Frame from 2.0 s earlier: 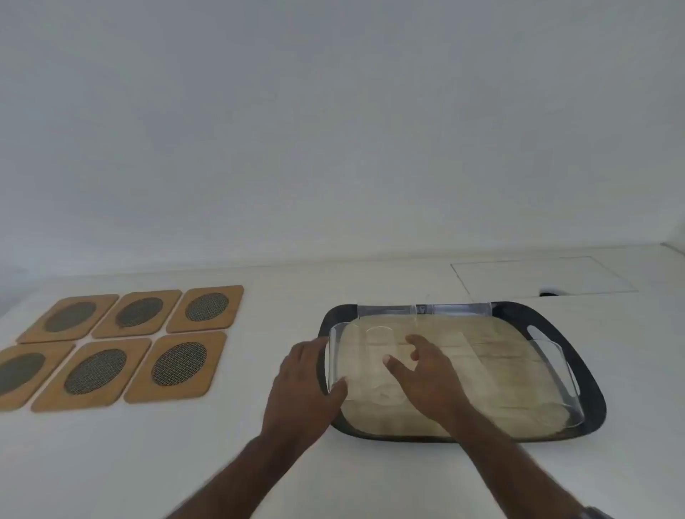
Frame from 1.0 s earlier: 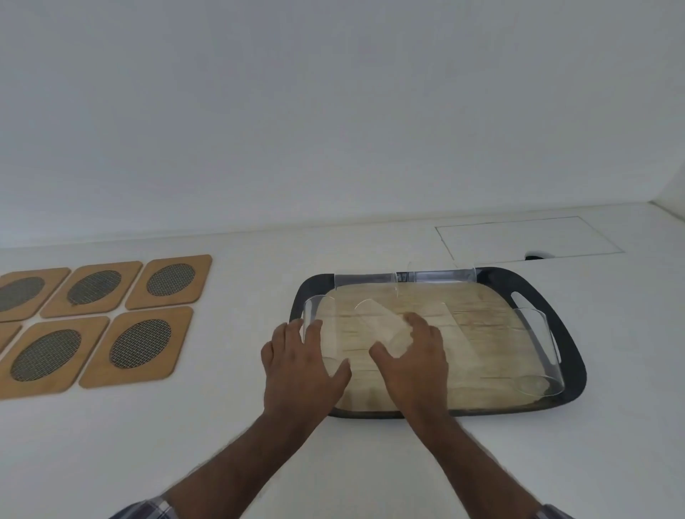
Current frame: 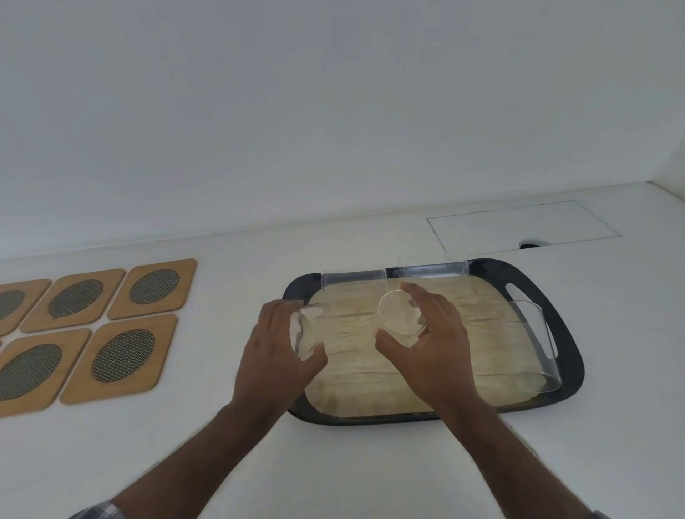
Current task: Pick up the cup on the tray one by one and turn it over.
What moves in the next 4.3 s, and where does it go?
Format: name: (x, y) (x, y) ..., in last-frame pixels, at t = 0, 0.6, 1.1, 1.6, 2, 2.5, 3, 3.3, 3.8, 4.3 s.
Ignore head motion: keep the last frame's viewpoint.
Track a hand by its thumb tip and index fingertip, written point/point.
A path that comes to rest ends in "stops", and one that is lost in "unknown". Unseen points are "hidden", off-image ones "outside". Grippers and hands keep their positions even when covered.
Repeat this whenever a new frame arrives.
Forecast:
clear drinking glass: (400, 316) (395, 323) (384, 334) stops
clear drinking glass: (354, 279) (354, 279) (354, 279) (354, 279) (354, 279) (356, 281) (336, 270) (332, 258) (312, 258) (325, 272)
clear drinking glass: (443, 332) (443, 332) (443, 332) (443, 332) (443, 332) (431, 330) (437, 291) (443, 292) (428, 290) (423, 290)
left hand: (322, 350)/(300, 307) (331, 355)/(318, 300) (333, 349)/(323, 296) (303, 288)/(289, 259) (336, 296)/(341, 258) (338, 307)/(345, 265) (332, 280)/(317, 265) (310, 258)/(314, 265) (320, 284)/(322, 251) (338, 307)/(329, 260)
right hand: (379, 333)/(401, 285) (375, 342)/(393, 290) (365, 352)/(380, 301) (409, 302)/(426, 276) (420, 339)/(446, 304) (415, 361)/(449, 313) (425, 321)/(458, 286) (421, 308)/(446, 270) (409, 309)/(425, 261) (410, 315)/(429, 257)

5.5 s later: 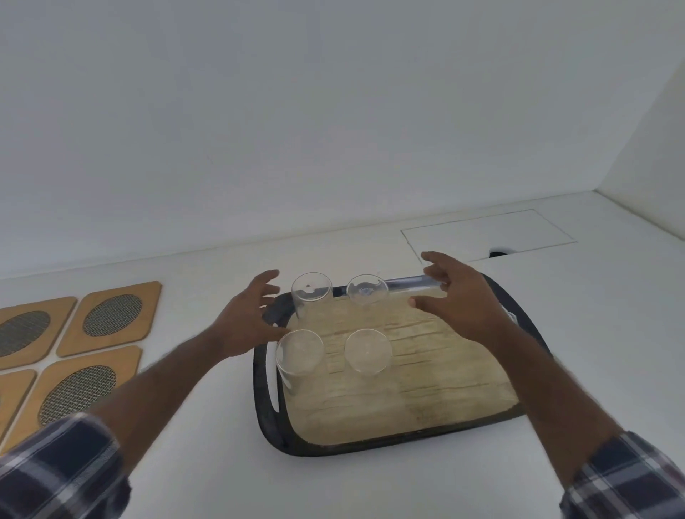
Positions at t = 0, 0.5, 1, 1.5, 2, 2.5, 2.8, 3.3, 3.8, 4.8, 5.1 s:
clear drinking glass: (411, 282) (416, 280) (412, 269) (422, 294) (456, 298) (471, 327) (458, 330) (445, 362) (450, 361) (457, 352) (453, 356)
clear drinking glass: (510, 343) (510, 343) (510, 343) (510, 343) (510, 349) (510, 354) (510, 357) (507, 334) (505, 312) (492, 313) (490, 315)
left hand: (292, 337)/(278, 276) (291, 300)/(283, 268) (330, 349)/(313, 304) (328, 356)/(314, 334) (379, 324)/(349, 285) (470, 313)/(432, 284) (472, 346)/(448, 299) (473, 381)/(460, 334) (475, 380)/(462, 324) (484, 375)/(448, 303) (458, 383)/(431, 333)
right hand: (408, 302)/(422, 253) (406, 303)/(386, 266) (403, 283)/(422, 249) (405, 308)/(433, 273) (481, 276)/(494, 263) (515, 296)/(488, 305) (497, 355)/(524, 337) (490, 352)/(525, 325) (488, 322)/(506, 283) (475, 313)/(505, 280) (520, 284)/(535, 259)

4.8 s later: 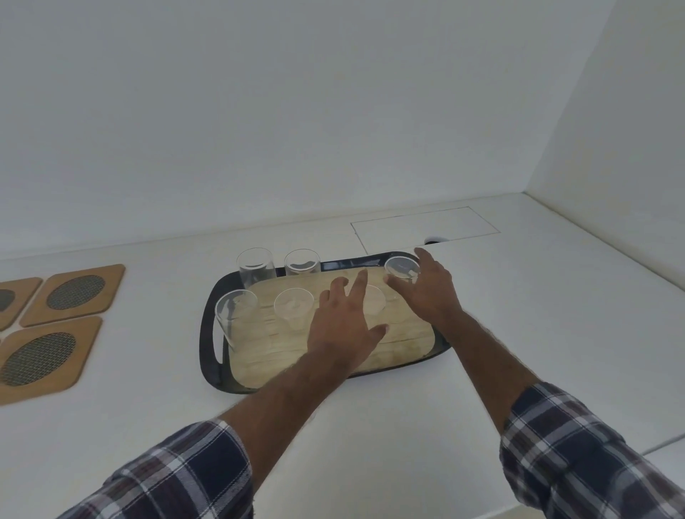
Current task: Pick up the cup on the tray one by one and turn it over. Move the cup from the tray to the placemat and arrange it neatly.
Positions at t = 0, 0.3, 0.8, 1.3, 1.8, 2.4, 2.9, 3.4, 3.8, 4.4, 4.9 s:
clear drinking glass: (238, 318) (238, 318) (238, 318) (241, 317) (239, 315) (149, 290) outside outside outside outside outside
clear drinking glass: (294, 310) (294, 310) (294, 310) (286, 318) (286, 322) (220, 292) outside outside outside outside outside
left hand: (387, 321)/(361, 265) (354, 316)/(336, 280) (238, 332)/(212, 291) (256, 341)/(210, 298) (263, 336)/(235, 301) (182, 303)/(143, 270) outside outside outside outside outside
right hand: (386, 275)/(415, 251) (401, 239)/(417, 223) (281, 312)/(298, 284) (269, 338)/(304, 289) (266, 349)/(291, 313) (201, 315)/(230, 288) outside/(16, 294) outside outside outside outside

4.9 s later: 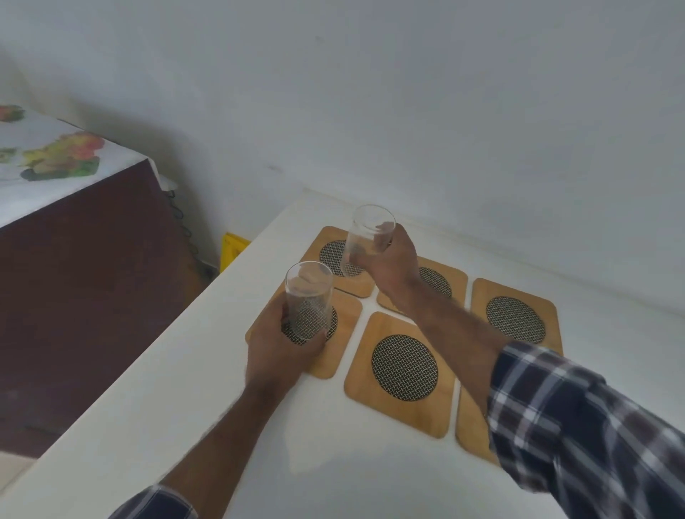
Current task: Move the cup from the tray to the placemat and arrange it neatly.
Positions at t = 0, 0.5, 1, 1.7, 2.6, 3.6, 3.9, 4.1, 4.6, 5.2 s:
clear drinking glass: (367, 239) (348, 234) stops
clear drinking glass: outside outside outside outside outside outside outside outside outside (429, 360)
clear drinking glass: outside outside outside outside outside outside outside outside outside (677, 441)
left hand: (332, 331)/(305, 295) (328, 331)/(301, 296) (329, 331)/(295, 289) (338, 368)/(255, 309) outside outside outside outside outside (463, 397)/(439, 342)
right hand: (347, 255)/(375, 229) (330, 248)/(356, 228) (330, 253)/(364, 224) (509, 413)/(527, 392) outside outside outside outside outside (638, 463)/outside

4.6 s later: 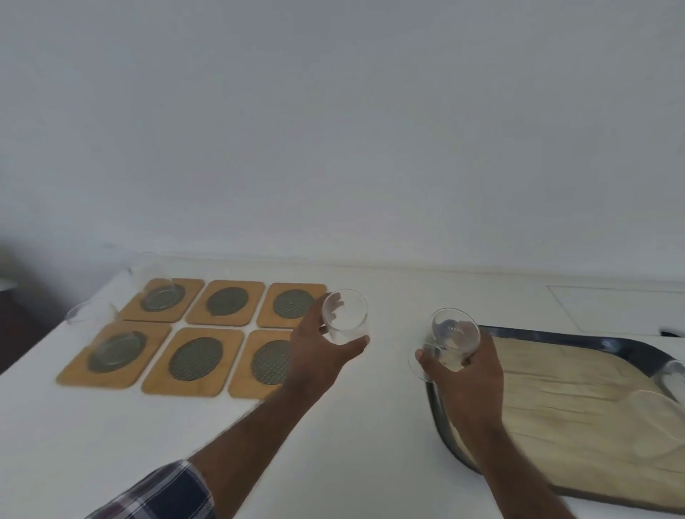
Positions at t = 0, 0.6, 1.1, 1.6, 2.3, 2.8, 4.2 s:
clear drinking glass: (345, 317) (156, 335) (169, 332) (179, 334) (174, 331) (174, 334) hidden
clear drinking glass: (447, 342) (292, 327) (259, 319) (237, 285) (221, 280) (221, 286) (221, 286)
left hand: (367, 342)/(343, 300) (190, 350)/(158, 318) (196, 347)/(170, 316) (201, 357)/(180, 331) (200, 356)/(176, 328) (202, 358)/(177, 330) (489, 392)/(467, 353)
right hand: (419, 355)/(451, 327) (263, 343)/(300, 304) (233, 334)/(262, 300) (214, 300)/(240, 274) (202, 289)/(225, 267) (215, 291)/(261, 276) (617, 408)/(670, 385)

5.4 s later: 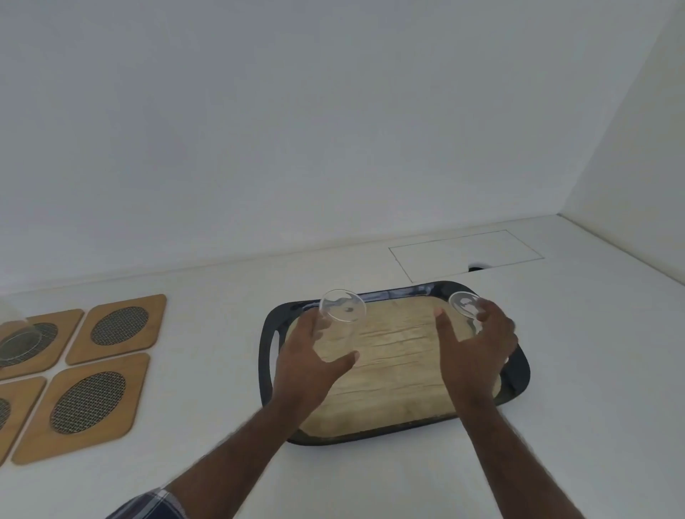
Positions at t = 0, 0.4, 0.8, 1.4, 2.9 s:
clear drinking glass: (338, 323) (304, 322) (236, 319) (103, 286) (55, 307)
clear drinking glass: (464, 314) (465, 313) (392, 304) (237, 295) (89, 357)
left hand: (357, 358)/(330, 325) (329, 350)/(299, 312) (271, 336)/(232, 310) (143, 297)/(102, 283) (64, 418)/(44, 397)
right hand: (438, 313)/(475, 303) (434, 323)/(471, 315) (367, 315)/(397, 304) (213, 317)/(243, 285) (61, 386)/(96, 339)

